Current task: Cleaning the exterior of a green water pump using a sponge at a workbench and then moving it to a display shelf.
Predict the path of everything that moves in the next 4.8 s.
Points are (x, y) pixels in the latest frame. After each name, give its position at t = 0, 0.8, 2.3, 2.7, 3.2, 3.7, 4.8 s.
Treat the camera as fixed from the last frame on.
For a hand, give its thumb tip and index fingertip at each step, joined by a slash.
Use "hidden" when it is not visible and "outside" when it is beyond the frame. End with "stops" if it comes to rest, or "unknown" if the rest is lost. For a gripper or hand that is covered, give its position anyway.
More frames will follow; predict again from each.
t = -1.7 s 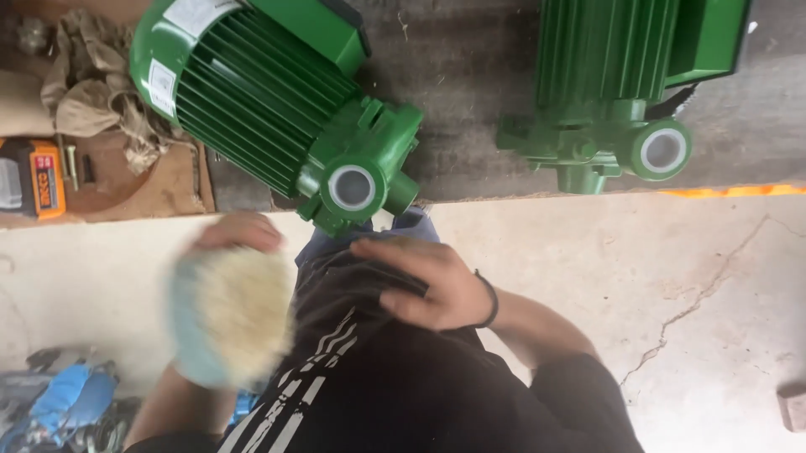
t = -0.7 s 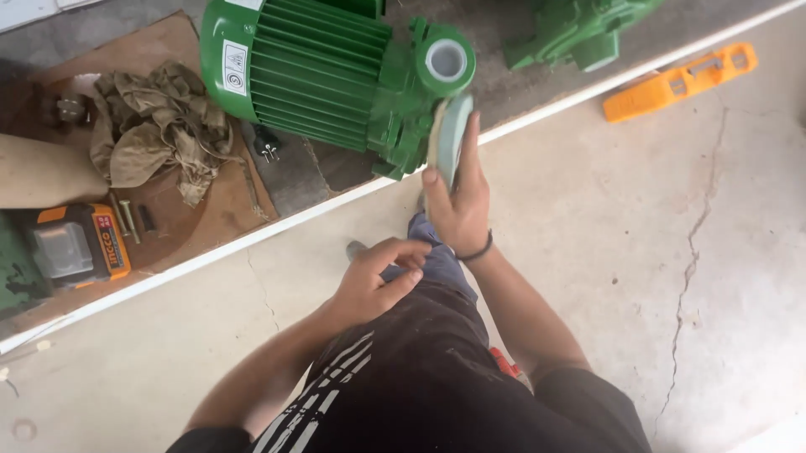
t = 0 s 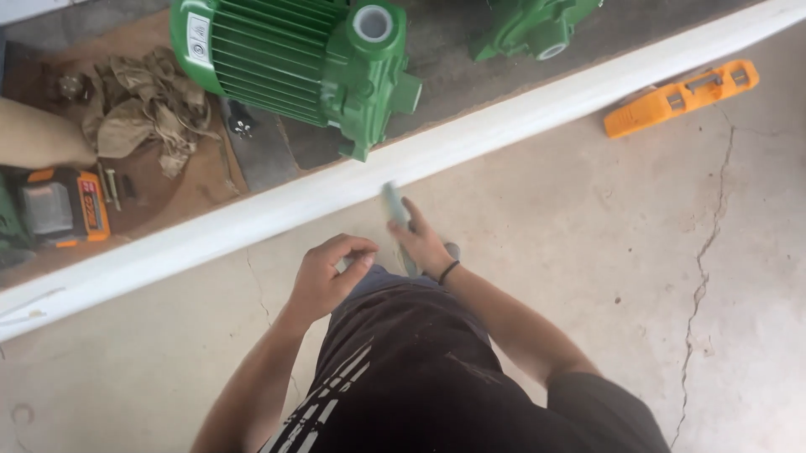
light blue scrub brush with cream bristles: (398, 220) (427, 154) outside (429, 25) (424, 127) (412, 165) (376, 173)
left hand: (373, 257)/(380, 247) (440, 284)/(435, 253) (424, 163)/(421, 146) (462, 164)/(463, 142) (475, 180)/(471, 159) (429, 215)/(428, 196) (297, 326)/(302, 300)
right hand: (385, 221)/(402, 195) (424, 162)/(421, 146) outside (427, 17)/outside (430, 104)/(420, 105) (409, 160)/(407, 133) (378, 203)/(369, 176)

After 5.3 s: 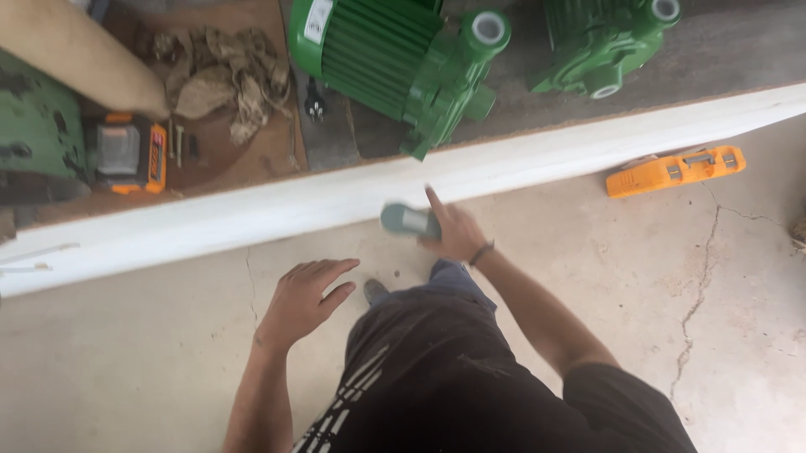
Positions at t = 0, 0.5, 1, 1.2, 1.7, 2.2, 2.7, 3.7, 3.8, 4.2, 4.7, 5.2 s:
light blue scrub brush with cream bristles: (416, 221) (517, 124) (463, 183) (424, 181) (386, 39) (343, 53) (427, 128) outside outside (460, 136) (448, 17) (478, 32)
green water pump: (393, 65) (393, 65) (384, 58) (360, 63) (379, 35) (374, 35) (371, 48) (372, 52) (376, 50) (378, 48) (371, 45) (367, 57)
left hand: (352, 282)/(357, 261) (451, 165)/(408, 98) (388, 154)/(361, 88) (339, 146)/(302, 101) (344, 115)/(331, 63) (342, 120)/(345, 96) (344, 119)/(346, 99) (359, 116)/(344, 96) (359, 114)/(344, 95) (361, 119)/(330, 87) (369, 115)/(318, 79) (358, 121)/(332, 94)
right hand: (422, 240)/(429, 186) (492, 147)/(508, 111) (445, 211)/(435, 173) (421, 214)/(412, 170) (403, 75)/(392, 31) (382, 89)/(355, 53) (426, 169)/(442, 120) (463, 17)/outside (461, 12)/outside (473, 140)/(465, 125) (463, 23)/(444, 42) (484, 53)/(482, 38)

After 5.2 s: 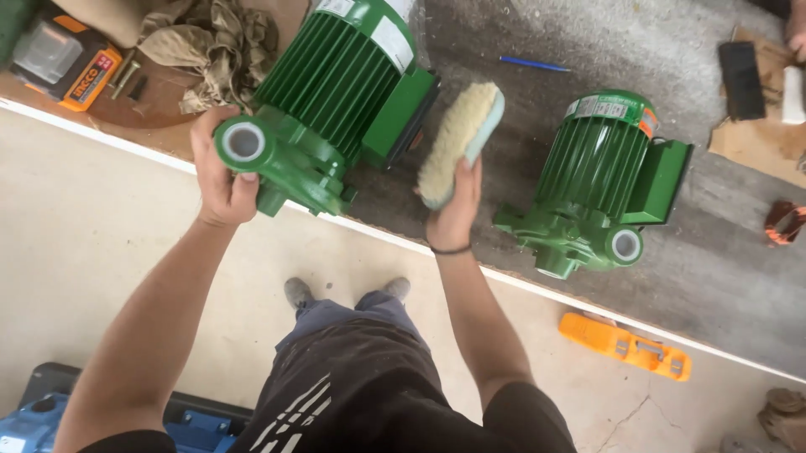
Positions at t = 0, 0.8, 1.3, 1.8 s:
light blue scrub brush with cream bristles: (461, 143) (385, 221) (353, 242) (433, 107)
left hand: (249, 173)/(251, 128) (260, 167)/(264, 126) (240, 226)/(206, 186) (253, 443)/(259, 446)
right hand: (451, 168)/(467, 149) (384, 255)/(412, 221) (374, 262)/(374, 203) (437, 147)/(442, 114)

